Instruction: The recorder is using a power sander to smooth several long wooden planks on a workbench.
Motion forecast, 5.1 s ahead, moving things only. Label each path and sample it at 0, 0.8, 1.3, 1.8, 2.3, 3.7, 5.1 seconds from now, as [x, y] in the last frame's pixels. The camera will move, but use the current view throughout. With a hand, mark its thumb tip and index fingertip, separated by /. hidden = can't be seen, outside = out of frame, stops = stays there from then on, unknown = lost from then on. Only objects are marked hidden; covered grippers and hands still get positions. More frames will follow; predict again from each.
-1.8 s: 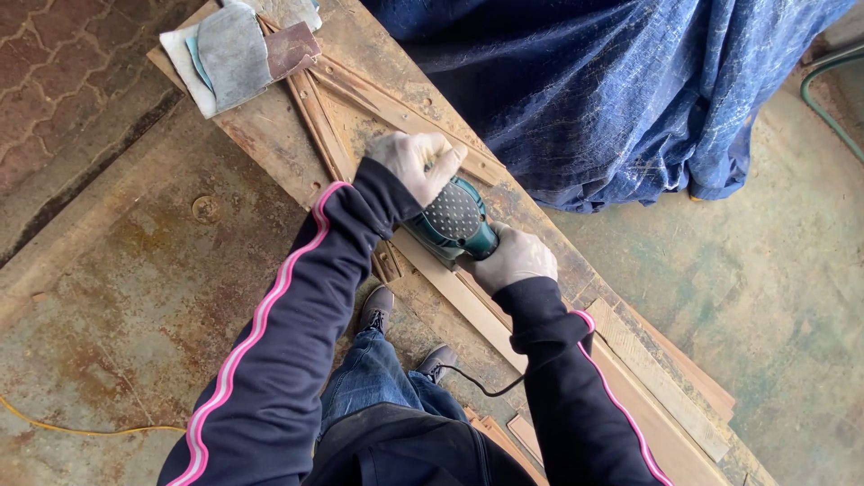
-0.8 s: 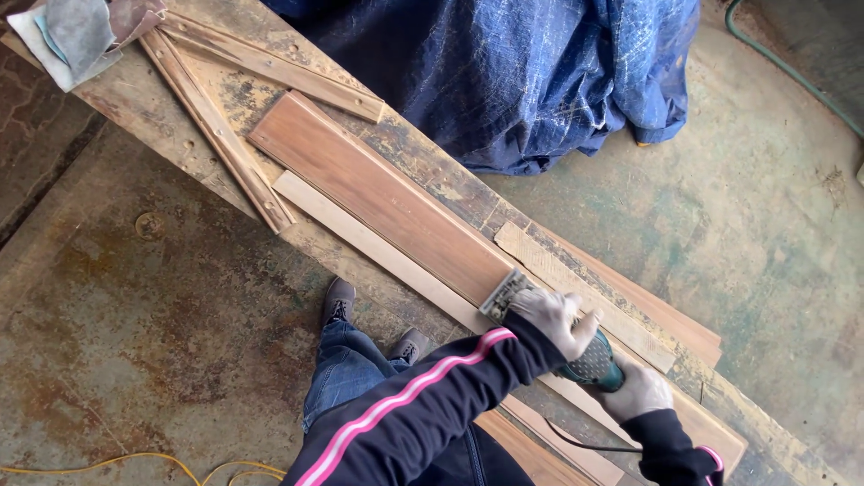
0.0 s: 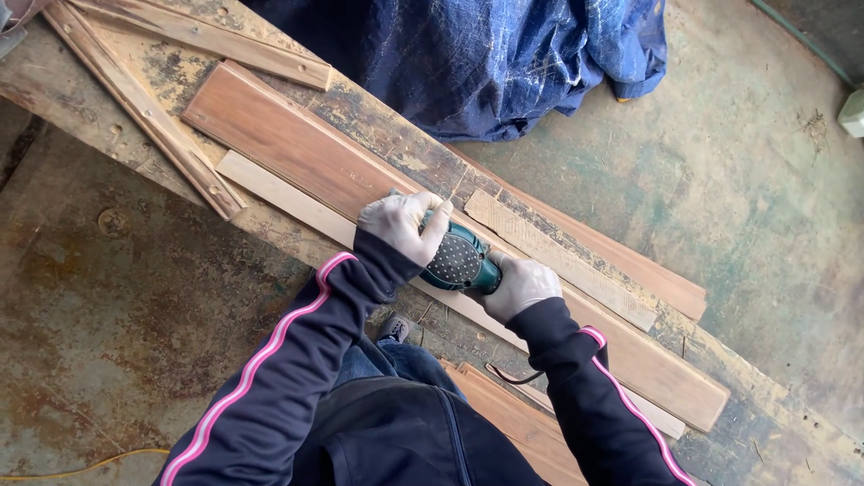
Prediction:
teal power sander: [452, 259] [579, 334] [469, 281] [343, 207] [218, 121] [523, 310] [562, 331]
left hand: [448, 207]/[439, 208] [585, 298]/[562, 293] [463, 234]/[448, 233] [318, 146]/[316, 151] [170, 35]/[185, 59] [525, 271]/[508, 261] [570, 291]/[549, 280]
right hand: [469, 292]/[484, 262] [582, 361]/[599, 343] [480, 311]/[498, 288] [362, 245]/[385, 218] [248, 170]/[282, 146] [524, 339]/[547, 317] [557, 358]/[580, 340]

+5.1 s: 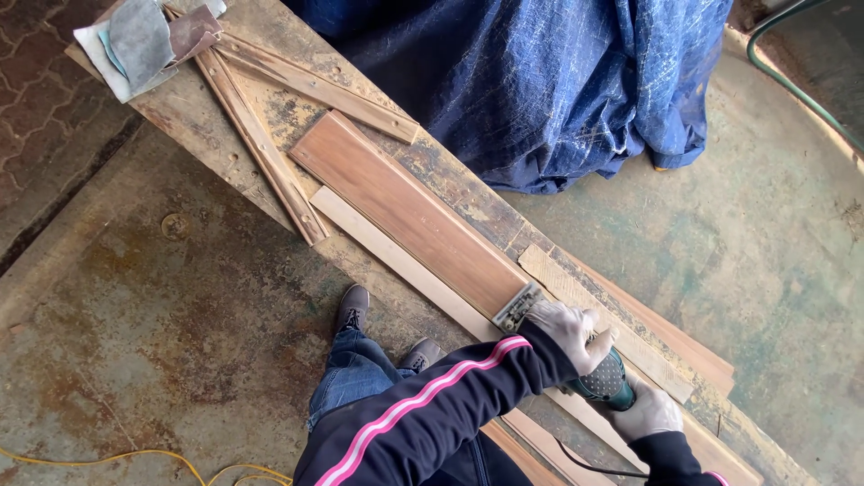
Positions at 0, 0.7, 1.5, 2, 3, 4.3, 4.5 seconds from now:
teal power sander: [598, 373] [436, 249] [366, 170] [528, 294] [482, 272] [575, 351] [583, 359]
left hand: [613, 333]/[591, 321] [432, 193]/[420, 200] [348, 98]/[345, 119] [532, 240]/[516, 240] [479, 221]/[466, 223] [581, 307]/[565, 298] [590, 321]/[573, 309]
right hand: [589, 399]/[610, 384] [442, 283]/[464, 264] [375, 211]/[401, 188] [523, 328]/[549, 314] [482, 304]/[509, 281] [569, 380]/[597, 368] [577, 390]/[601, 375]

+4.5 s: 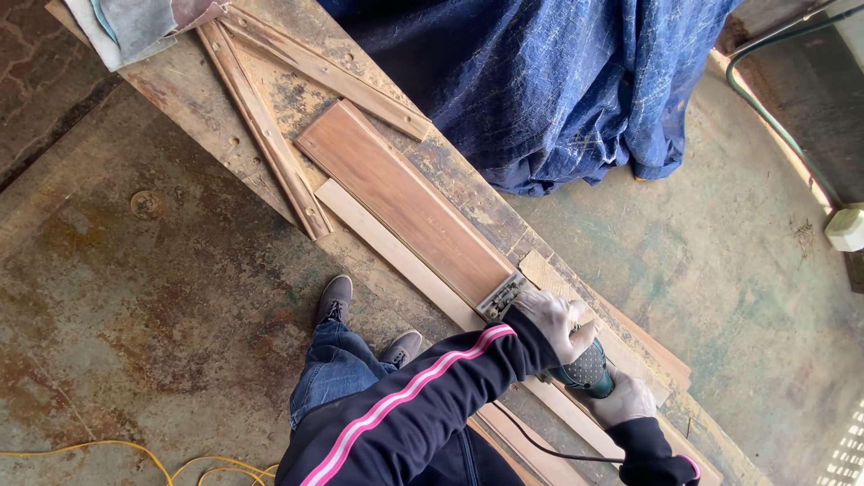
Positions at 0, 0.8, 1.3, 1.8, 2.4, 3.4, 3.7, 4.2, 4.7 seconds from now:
teal power sander: [579, 362] [496, 284] [408, 186] [363, 131] [487, 254] [474, 241] [429, 180] [463, 201] [578, 321]
left hand: [595, 327]/[575, 313] [507, 239]/[491, 236] [408, 123]/[392, 133] [376, 50]/[351, 75] [505, 189]/[474, 200] [489, 179]/[460, 183] [440, 104]/[416, 124] [479, 128]/[455, 147] [610, 264]/[580, 266]
right hand: [568, 391]/[590, 376] [491, 315]/[517, 295] [408, 226]/[434, 202] [366, 178]/[393, 155] [482, 288]/[507, 269] [469, 274]/[497, 251] [426, 221]/[450, 200] [460, 240]/[482, 224] [567, 354]/[590, 352]

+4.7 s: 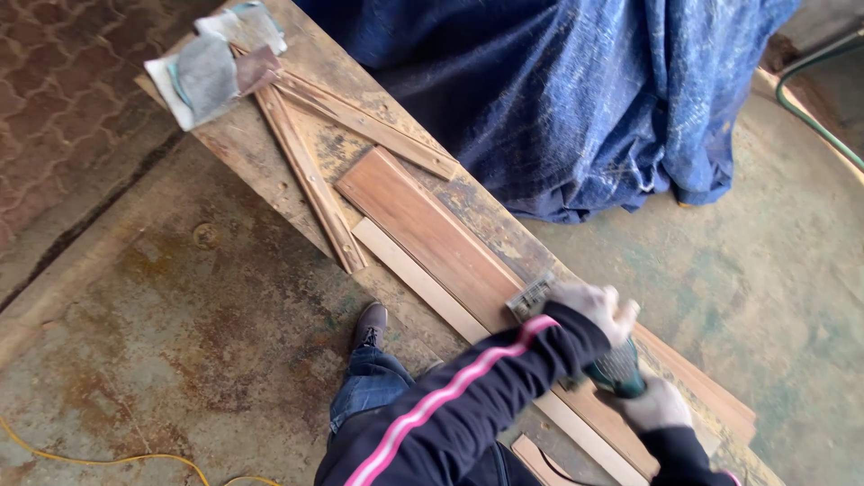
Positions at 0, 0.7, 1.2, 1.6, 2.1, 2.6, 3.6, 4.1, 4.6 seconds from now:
teal power sander: [607, 359] [514, 311] [388, 198] [382, 169] [372, 165] [373, 169] [413, 211] [490, 296] [577, 373]
left hand: [635, 301]/[606, 302] [526, 250]/[501, 264] [389, 128]/[374, 150] [384, 93]/[377, 115] [375, 89]/[370, 115] [375, 96]/[368, 115] [417, 141]/[406, 159] [500, 235]/[481, 244] [597, 322]/[571, 320]
right hand: [598, 393]/[624, 392] [512, 347]/[531, 330] [390, 235]/[418, 219] [377, 207]/[414, 190] [376, 204]/[405, 183] [372, 211]/[403, 187] [410, 248]/[436, 223] [489, 332]/[507, 313] [571, 404]/[591, 394]

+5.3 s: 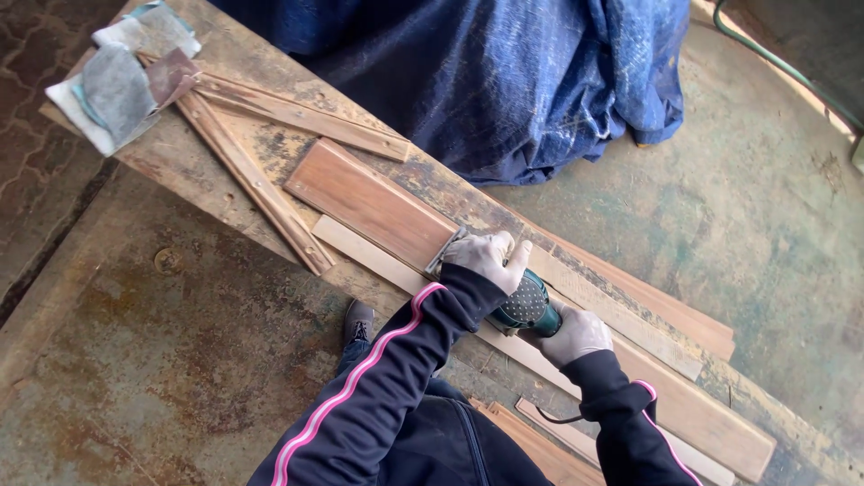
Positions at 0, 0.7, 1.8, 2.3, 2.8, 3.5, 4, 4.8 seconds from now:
teal power sander: [518, 301] [339, 194] [533, 279] [476, 257] [357, 176] [451, 245] [514, 274] [353, 163]
left hand: [527, 244]/[505, 251] [321, 119]/[317, 148] [538, 215]/[516, 227] [479, 193]/[462, 203] [346, 103]/[342, 126] [449, 177]/[437, 193] [527, 227]/[516, 234] [353, 113]/[357, 128]
right hand: [519, 334]/[539, 317] [351, 231]/[384, 216] [533, 314]/[555, 297] [477, 290]/[501, 276] [372, 215]/[393, 189] [457, 284]/[477, 269] [520, 311]/[542, 302] [373, 202]/[386, 170]

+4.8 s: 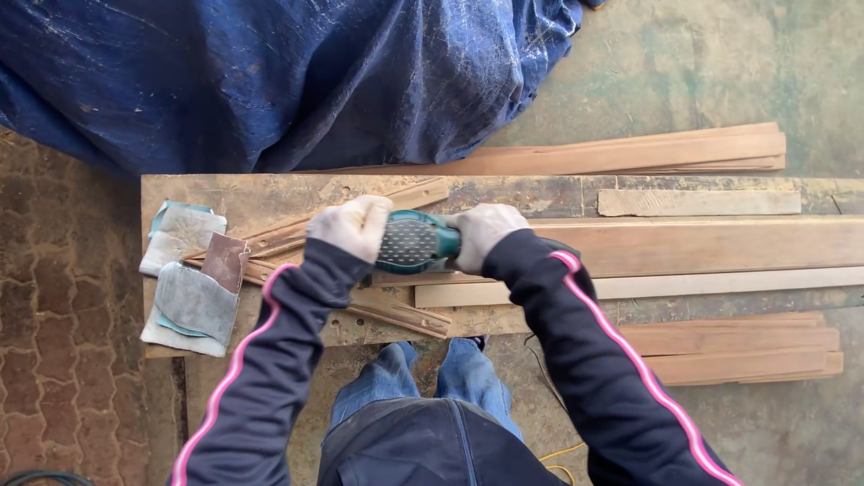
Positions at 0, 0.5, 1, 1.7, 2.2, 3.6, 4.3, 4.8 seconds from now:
teal power sander: [406, 243] [433, 246] [374, 254] [532, 251] [503, 254] [511, 266] [639, 264] [590, 264]
left hand: [384, 203]/[388, 209] [407, 205]/[411, 212] [341, 216]/[354, 221] [513, 208]/[508, 216] [484, 215]/[482, 221] [489, 226]/[488, 234] [633, 227]/[618, 233] [578, 229]/[567, 237]
right hand: [445, 265]/[433, 228] [469, 263]/[463, 233] [429, 265]/[422, 245] [555, 282]/[556, 250] [533, 280]/[537, 256] [536, 288]/[546, 265] [655, 286]/[657, 258] [605, 287]/[610, 259]

